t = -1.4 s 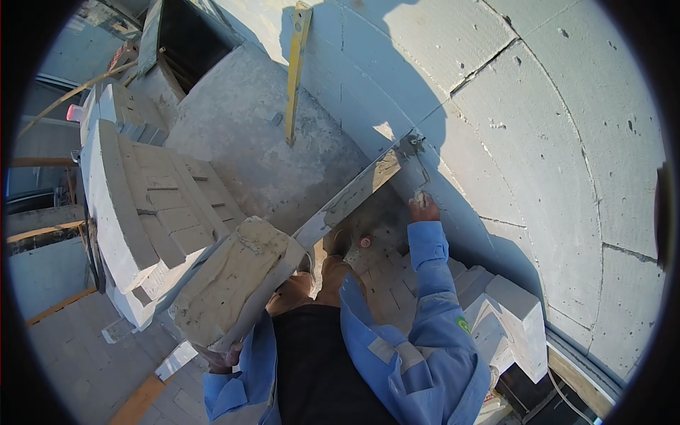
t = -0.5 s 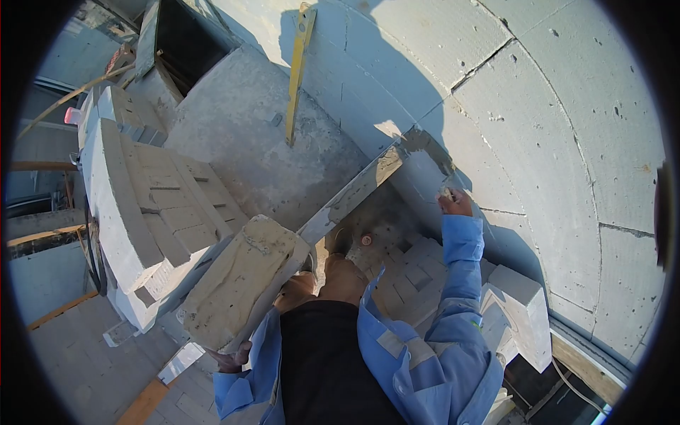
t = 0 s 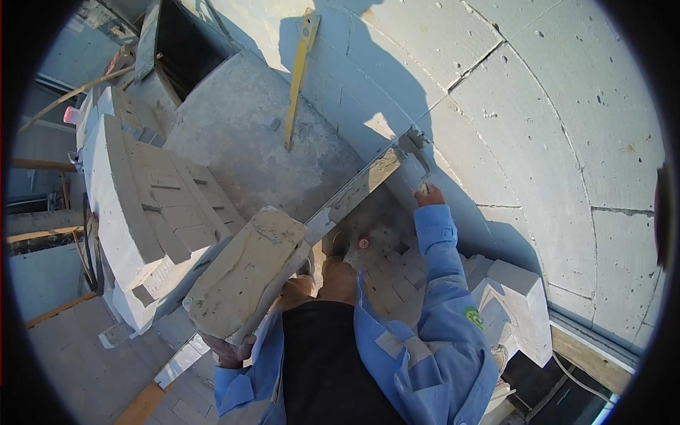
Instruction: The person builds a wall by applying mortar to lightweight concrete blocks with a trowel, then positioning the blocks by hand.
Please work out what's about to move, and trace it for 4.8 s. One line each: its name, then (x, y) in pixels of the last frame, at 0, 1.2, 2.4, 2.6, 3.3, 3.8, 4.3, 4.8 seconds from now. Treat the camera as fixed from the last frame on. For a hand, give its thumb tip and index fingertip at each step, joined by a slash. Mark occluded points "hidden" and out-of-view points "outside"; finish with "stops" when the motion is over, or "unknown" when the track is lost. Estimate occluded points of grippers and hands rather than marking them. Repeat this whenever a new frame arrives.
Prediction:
lightweight concrete block with mortar: (246, 274) (298, 267) (401, 178) (404, 172) (397, 166) (398, 164) (384, 188) (371, 184)
mortar trowel with wooden handle: (421, 165) (419, 256) (440, 395) stops
left hand: (253, 338)/(213, 309) (289, 307)/(253, 269) (400, 193)/(383, 164) (402, 189)/(386, 162) (397, 183)/(381, 154) (397, 184)/(380, 153) (355, 227)/(357, 193) (341, 224)/(323, 206)
right hand: (414, 191)/(424, 185) (396, 284)/(399, 283) (462, 410)/(465, 408) (464, 416)/(468, 415) (462, 422)/(465, 422) outside (396, 398)/(408, 394) (391, 394)/(396, 394)

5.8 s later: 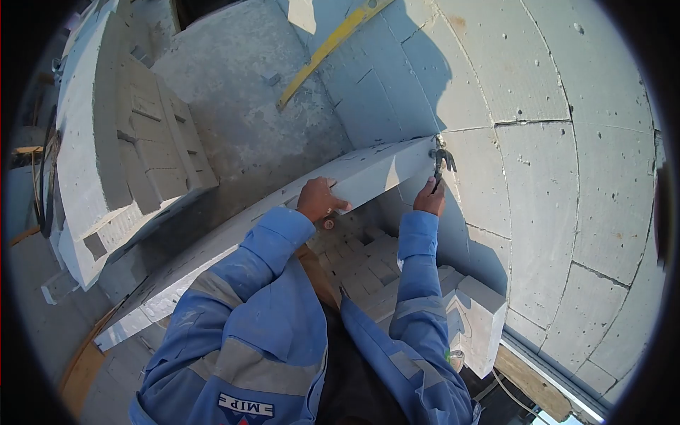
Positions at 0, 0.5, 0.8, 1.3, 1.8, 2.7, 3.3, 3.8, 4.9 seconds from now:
claw hammer: (441, 170) (445, 168) (443, 165) (446, 172) (422, 211) (398, 214) (303, 255) (324, 234) (322, 231)
right hand: (430, 179)/(438, 181) (437, 177)/(443, 177) (432, 175)/(439, 178) (434, 181)/(440, 182) (414, 220)/(407, 224) (386, 218)/(390, 223) (306, 268)/(315, 265) (328, 248)/(330, 239) (322, 236)/(329, 232)

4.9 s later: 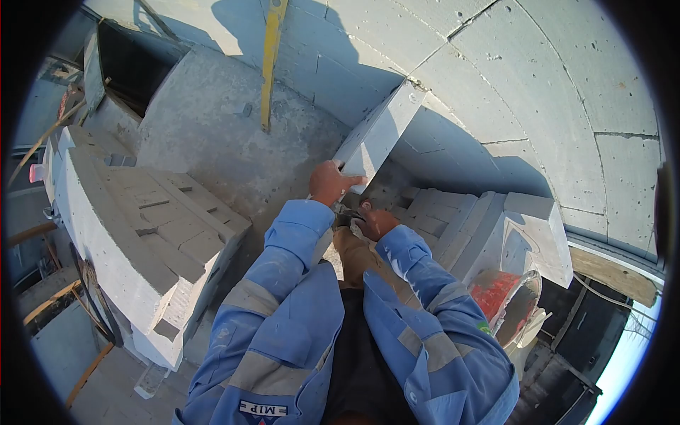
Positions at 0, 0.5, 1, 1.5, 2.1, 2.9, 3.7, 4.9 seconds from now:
claw hammer: (353, 218) (354, 210) (400, 210) (318, 131) (313, 145) (368, 130) (413, 155) (388, 240)
left hand: (359, 180)/(342, 169) (364, 181)/(342, 170) (364, 180)/(337, 177) (366, 181)/(338, 180) (364, 180)/(342, 184) (368, 179)/(343, 182) (364, 177)/(339, 178) (359, 168)/(343, 138)
right hand: (354, 222)/(359, 215) (356, 221)/(362, 212) (411, 225)/(421, 223) (330, 130)/(332, 126) (334, 147)/(334, 146) (376, 151)/(383, 146) (411, 168)/(402, 173) (396, 260)/(403, 257)

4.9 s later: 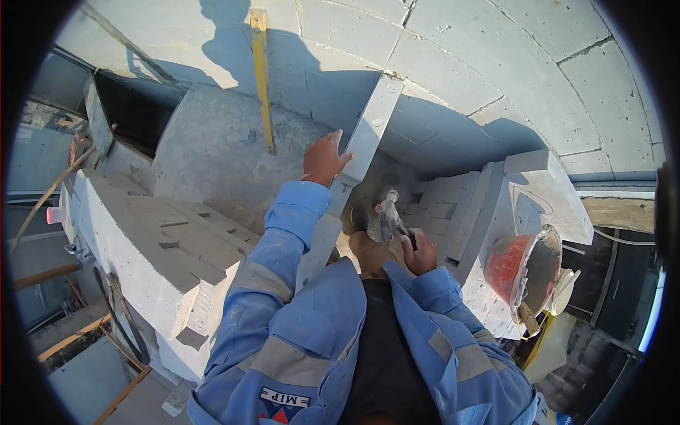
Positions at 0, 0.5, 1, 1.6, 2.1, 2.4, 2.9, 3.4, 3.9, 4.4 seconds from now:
claw hammer: (393, 219) (363, 239) (341, 243) (353, 226) (387, 210) (431, 119) (403, 111) (456, 123) (378, 141) (377, 157)
left hand: (353, 156)/(334, 134) (358, 160)/(349, 135) (389, 154)/(390, 124) (389, 154)/(391, 123) (388, 147)/(383, 117) (385, 145)/(379, 115) (384, 146)/(379, 114) (366, 172)/(332, 146) (358, 170)/(345, 171) (358, 171)/(342, 170)
right hand: (405, 237)/(411, 233) (382, 248)/(390, 238) (356, 253)/(364, 241) (369, 236)/(375, 224) (395, 220)/(403, 224) (429, 135)/(424, 146) (407, 124)/(403, 140) (459, 153)/(443, 152) (386, 162)/(385, 166) (382, 179)/(386, 189)

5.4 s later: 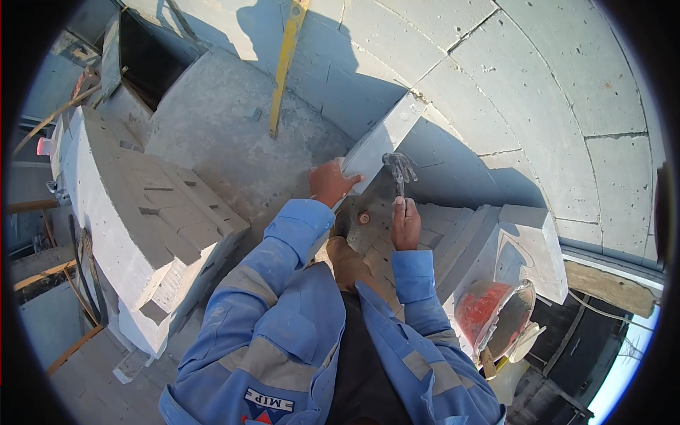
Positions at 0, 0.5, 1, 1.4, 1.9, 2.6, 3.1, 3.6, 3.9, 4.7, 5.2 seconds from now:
claw hammer: (399, 177) (446, 121) (412, 130) (419, 122) (385, 69) (379, 83) (397, 74) (456, 109) (430, 114) (379, 90) (418, 78)
right hand: (400, 199)/(397, 207) (440, 139)/(433, 147) (414, 146)/(413, 158) (421, 138)/(419, 148) (400, 74)/(408, 71) (394, 85)/(394, 84) (411, 87)/(416, 84) (455, 128)/(459, 122) (433, 130)/(437, 127) (384, 85)/(386, 86) (427, 94)/(430, 92)

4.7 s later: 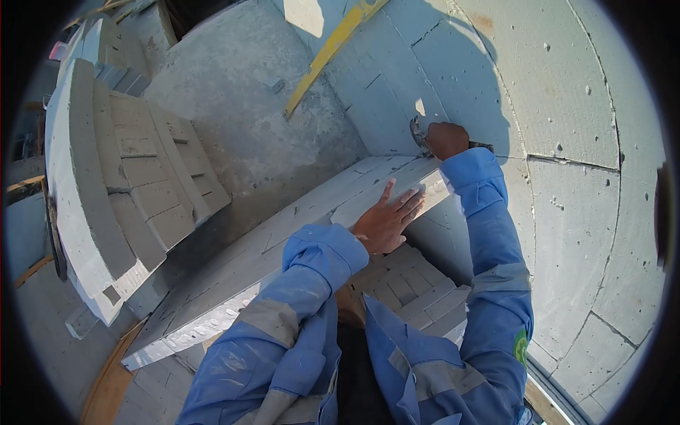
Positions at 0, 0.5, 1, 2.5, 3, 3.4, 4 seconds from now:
claw hammer: (425, 138) (481, 165) (418, 241) (431, 230) (428, 224) (402, 226) (348, 258)
right hand: (433, 136)/(435, 137) (481, 192)/(484, 186) (417, 238)/(410, 237) (428, 223)/(420, 222) (421, 221)/(412, 220) (398, 227)/(389, 227) (361, 250)/(354, 250)

